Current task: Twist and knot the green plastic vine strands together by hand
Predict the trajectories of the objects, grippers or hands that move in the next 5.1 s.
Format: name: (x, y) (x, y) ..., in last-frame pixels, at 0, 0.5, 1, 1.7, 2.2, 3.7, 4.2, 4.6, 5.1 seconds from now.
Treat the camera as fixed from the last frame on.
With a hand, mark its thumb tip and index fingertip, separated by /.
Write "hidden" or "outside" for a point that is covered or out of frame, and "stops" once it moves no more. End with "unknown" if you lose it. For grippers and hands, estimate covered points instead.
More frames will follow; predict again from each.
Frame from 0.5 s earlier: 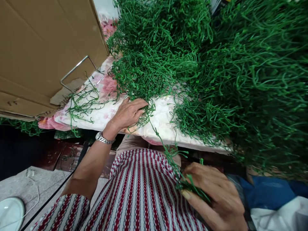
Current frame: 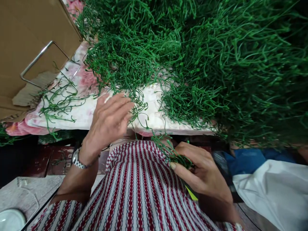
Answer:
bunch of green plastic vine strands: (176, 158) (170, 150) (159, 137) (145, 121) (142, 121) (144, 126) (148, 125) (153, 125) (152, 126)
left hand: (130, 116)/(138, 106) (148, 134)/(155, 135) (138, 126)/(142, 130) (135, 119)/(139, 120) (136, 120)/(135, 126) (137, 127)/(136, 134) (125, 141)/(123, 151) (140, 119)/(146, 116) (139, 119)/(140, 113)
right hand: (173, 162)/(175, 163) (167, 154)/(170, 154) (163, 142)/(168, 147) (149, 126)/(149, 120) (147, 124)/(142, 118) (146, 127)/(142, 123) (158, 150)/(160, 154) (162, 123)/(156, 121) (148, 128)/(154, 110)

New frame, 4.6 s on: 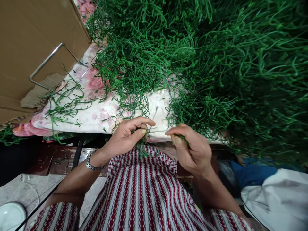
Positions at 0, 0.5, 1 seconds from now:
bunch of green plastic vine strands: (161, 137) (160, 139) (153, 135)
left hand: (147, 129)/(154, 126) (146, 129)/(148, 123) (149, 132)/(153, 127)
right hand: (172, 137)/(166, 135) (156, 142)/(165, 124) (145, 139)/(147, 126)

